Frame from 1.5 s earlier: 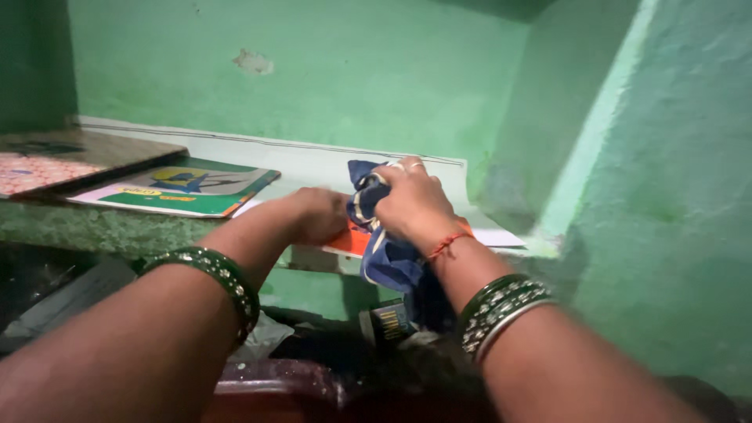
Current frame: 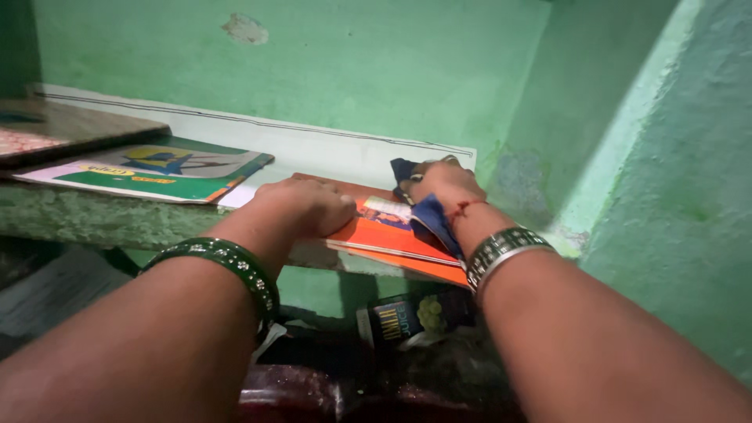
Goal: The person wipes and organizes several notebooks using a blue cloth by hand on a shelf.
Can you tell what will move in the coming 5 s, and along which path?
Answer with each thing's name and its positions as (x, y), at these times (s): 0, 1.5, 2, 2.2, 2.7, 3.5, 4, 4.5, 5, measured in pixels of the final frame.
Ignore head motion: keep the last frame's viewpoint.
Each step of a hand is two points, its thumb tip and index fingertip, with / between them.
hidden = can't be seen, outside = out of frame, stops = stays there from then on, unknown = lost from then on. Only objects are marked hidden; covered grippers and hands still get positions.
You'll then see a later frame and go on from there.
blue cloth: (425, 211) (411, 224) (418, 206) (425, 193) (581, 121) (383, 231) (402, 211) (359, 184) (403, 194)
stack of orange notebooks: (371, 227) (365, 227) (352, 232) (349, 225) outside (327, 217) (326, 222) (318, 228) (324, 220)
left hand: (347, 201)/(339, 196) (346, 227)/(347, 211) (320, 179)/(313, 178) (336, 153)/(326, 165) outside (360, 203)/(334, 213) (364, 203)/(353, 201) (357, 197)/(335, 209) (361, 198)/(341, 190)
right hand: (401, 186)/(414, 170) (379, 195)/(395, 178) (400, 177)/(415, 160) (409, 181)/(421, 160) (609, 14)/(634, 6) (342, 182)/(360, 157) (358, 183)/(373, 164) (321, 158)/(324, 160) (379, 183)/(383, 163)

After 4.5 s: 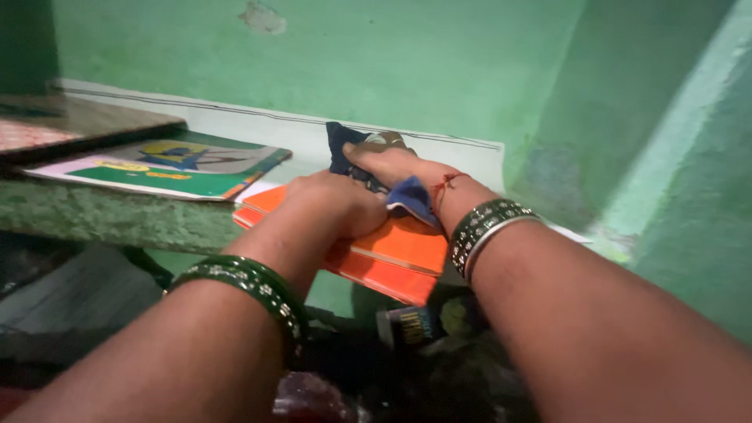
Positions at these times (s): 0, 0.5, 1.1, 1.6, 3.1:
blue cloth: (388, 182) (433, 193) (444, 233) (452, 238) (592, 217)
stack of orange notebooks: (347, 229) (353, 222) (346, 217) (348, 218) (343, 178)
left hand: (389, 198)/(364, 209) (394, 199)/(371, 189) (420, 211)/(349, 202) (442, 215)/(374, 199) (419, 203)/(408, 199)
right hand: (349, 155)/(351, 157) (408, 182)/(412, 160) (409, 192)/(415, 169) (420, 201)/(424, 177) (564, 156)/(563, 116)

